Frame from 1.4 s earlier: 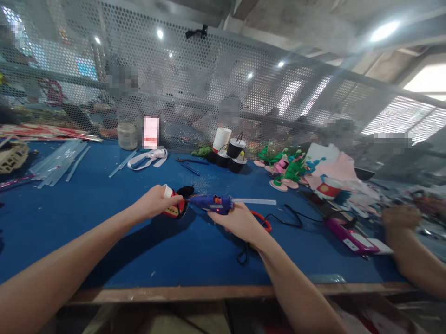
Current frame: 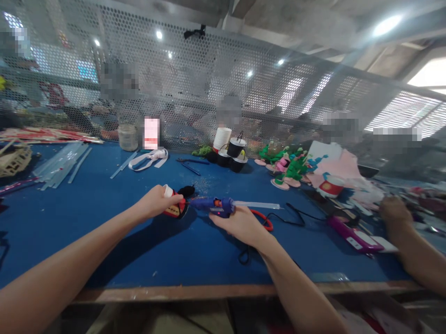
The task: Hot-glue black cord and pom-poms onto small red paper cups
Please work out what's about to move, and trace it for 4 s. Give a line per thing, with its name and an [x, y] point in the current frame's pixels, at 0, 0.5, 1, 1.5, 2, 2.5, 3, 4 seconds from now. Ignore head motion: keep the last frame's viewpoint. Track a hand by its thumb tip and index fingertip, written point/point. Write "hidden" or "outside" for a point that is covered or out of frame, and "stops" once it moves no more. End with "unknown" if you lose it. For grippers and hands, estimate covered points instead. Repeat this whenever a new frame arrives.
red paper cup with black trim: [174, 204] [174, 204] [175, 204] [175, 200] [180, 190] [183, 196] [181, 196] [186, 203]
blue hot glue gun: [217, 206] [216, 210] [215, 212] [224, 198] [232, 180] [238, 189] stops
left hand: [185, 198]/[170, 205] [184, 197]/[170, 205] [184, 196]/[172, 205] [184, 191]/[173, 200] [186, 194]/[173, 205] [189, 203]/[181, 212] [192, 202]/[186, 208] [192, 205]/[185, 213]
right hand: [214, 215]/[227, 223] [214, 217]/[224, 226] [214, 219]/[222, 228] [216, 209]/[222, 215] [227, 182]/[229, 190] [192, 184]/[194, 188] [195, 191]/[197, 194] [197, 189]/[196, 185]

